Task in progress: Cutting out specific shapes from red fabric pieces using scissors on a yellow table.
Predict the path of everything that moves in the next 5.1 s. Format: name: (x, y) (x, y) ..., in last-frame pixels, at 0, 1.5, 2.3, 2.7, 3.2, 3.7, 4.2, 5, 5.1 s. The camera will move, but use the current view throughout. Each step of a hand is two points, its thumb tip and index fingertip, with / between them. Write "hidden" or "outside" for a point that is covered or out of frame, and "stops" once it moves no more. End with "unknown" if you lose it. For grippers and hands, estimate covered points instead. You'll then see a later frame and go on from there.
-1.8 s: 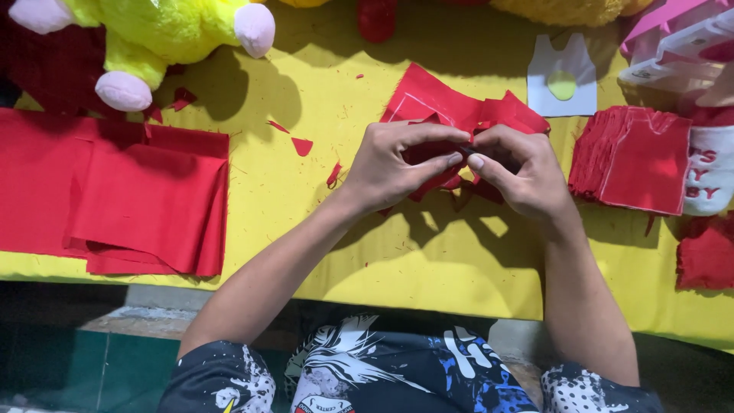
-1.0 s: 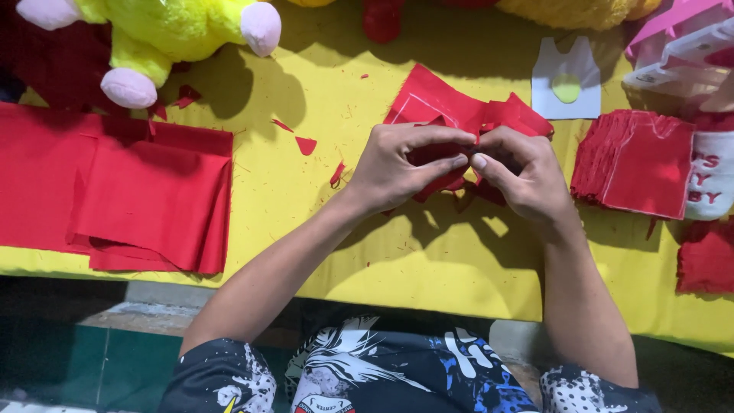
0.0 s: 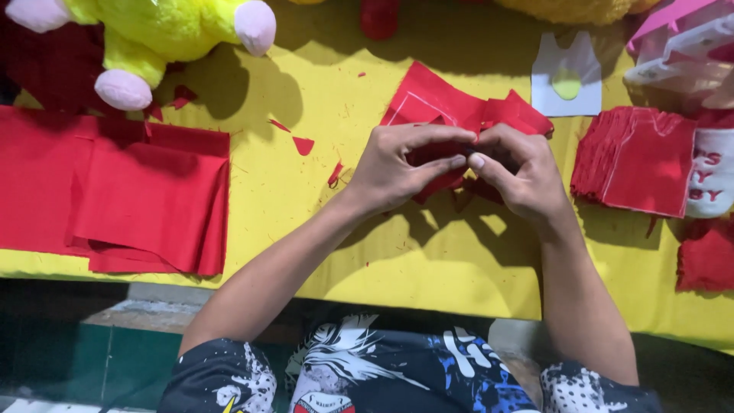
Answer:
left hand: (469, 161)/(474, 133) (476, 170)/(480, 139) (475, 171)/(485, 142) (476, 173)/(485, 141) (458, 151)/(476, 117) (459, 153)/(465, 99) (463, 152)/(467, 106) (459, 150)/(462, 136) (457, 151)/(462, 140)

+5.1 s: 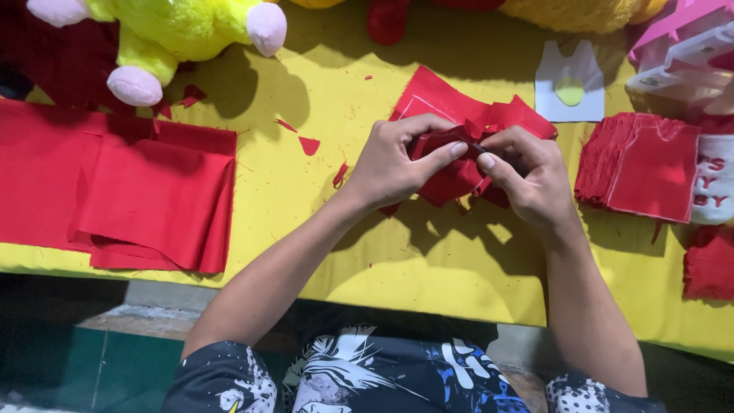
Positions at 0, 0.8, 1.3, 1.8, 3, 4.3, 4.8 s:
left hand: (462, 148)/(467, 138) (465, 154)/(470, 143) (467, 154)/(468, 144) (459, 146)/(467, 142) (460, 153)/(466, 153) (460, 151)/(468, 149) (462, 149)/(469, 148)

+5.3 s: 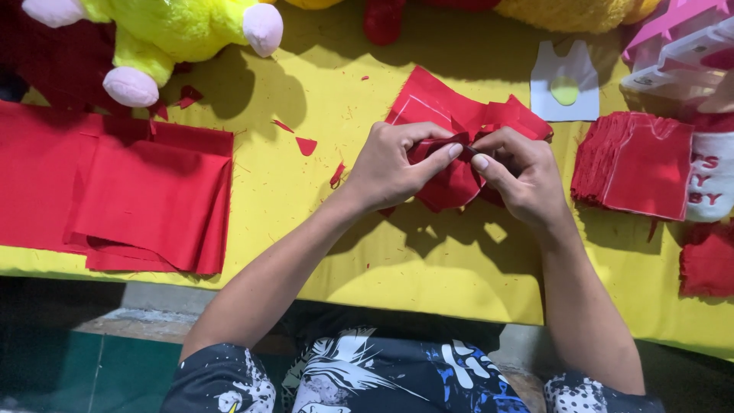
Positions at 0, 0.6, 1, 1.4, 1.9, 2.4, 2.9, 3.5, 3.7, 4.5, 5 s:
small red fabric piece with chalk outline: (448, 173) (447, 175) (447, 178) (448, 181) (448, 182) (447, 184) (447, 185) (442, 195) (437, 195) (439, 173) (442, 170)
small dark scissors (thread snips): (474, 151) (472, 152) (471, 153) (471, 154) (470, 155) (469, 155) (470, 157) (495, 167) (487, 166) (494, 159) (492, 161)
left hand: (457, 147)/(465, 145) (458, 149)/(462, 148) (462, 151)/(466, 150) (462, 154)/(469, 150) (465, 158)/(469, 155) (464, 160)/(467, 157) (465, 161)/(469, 157) (453, 170)/(462, 170) (451, 173)/(461, 171) (435, 143)/(453, 167) (444, 166)/(455, 174)
right hand: (475, 157)/(467, 152) (473, 158)/(468, 152) (473, 158)/(465, 152) (469, 158)/(464, 154) (468, 160)/(466, 156) (468, 162)/(462, 156) (466, 162)/(460, 160) (481, 171)/(472, 132) (472, 170)/(468, 161) (485, 171)/(485, 170) (485, 170)/(484, 170)

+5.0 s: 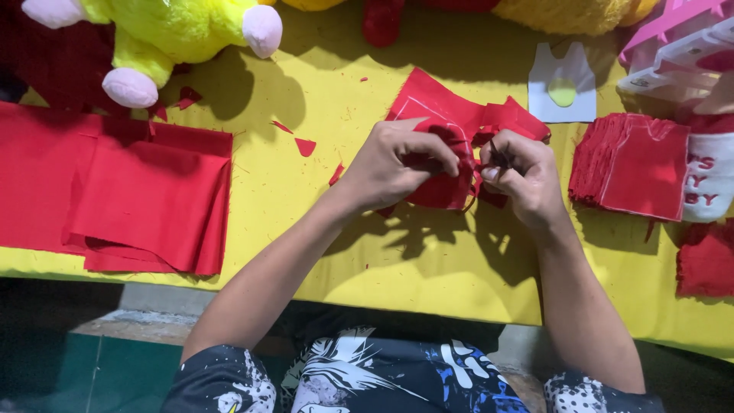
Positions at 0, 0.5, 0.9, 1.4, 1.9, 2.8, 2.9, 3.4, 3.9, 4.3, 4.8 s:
small red fabric piece with chalk outline: (442, 170) (439, 158) (434, 156) (430, 157) (433, 159) stops
small dark scissors (thread snips): (491, 162) (481, 152) (481, 163) (472, 157) (473, 155) stops
left hand: (443, 166)/(454, 174) (463, 161)/(469, 149) (454, 152)/(462, 135) (459, 153)/(463, 134) (460, 151)/(468, 137) (464, 150)/(470, 130) (464, 149)/(470, 129) (465, 150)/(470, 129) (461, 148)/(469, 128) (468, 152)/(471, 128) (469, 153)/(473, 128)
right hand: (484, 170)/(483, 170) (482, 161)/(480, 142) (483, 171)/(466, 155) (479, 162)/(464, 143) (482, 161)/(467, 146) (484, 155)/(467, 147) (483, 157)/(465, 146) (482, 155)/(464, 147) (485, 157)/(468, 147) stops

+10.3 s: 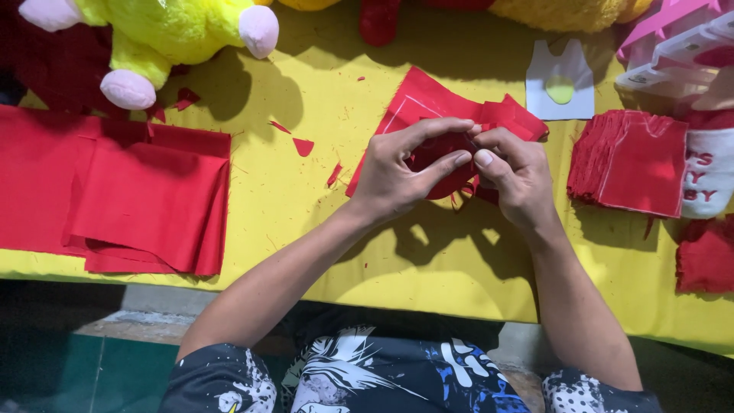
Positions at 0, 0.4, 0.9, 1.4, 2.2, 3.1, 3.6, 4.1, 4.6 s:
small red fabric piece with chalk outline: (443, 157) (443, 157) (443, 157) (443, 157) (444, 158) (445, 158) (444, 159) (448, 162) (450, 170)
left hand: (474, 155)/(474, 120) (474, 154)/(474, 119) (473, 155)/(473, 120) (474, 154)/(474, 119) (476, 155)/(476, 120) (477, 156)/(475, 121) (478, 157)/(479, 121) (453, 135)/(468, 125) (465, 149)/(466, 130)
right hand: (480, 151)/(467, 156) (480, 152)/(468, 154) (478, 151)/(466, 153) (478, 151)/(467, 152) (479, 150)/(467, 150) (479, 151)/(467, 151) (480, 152)/(469, 152) (480, 151)/(468, 151) (494, 150)/(480, 145)

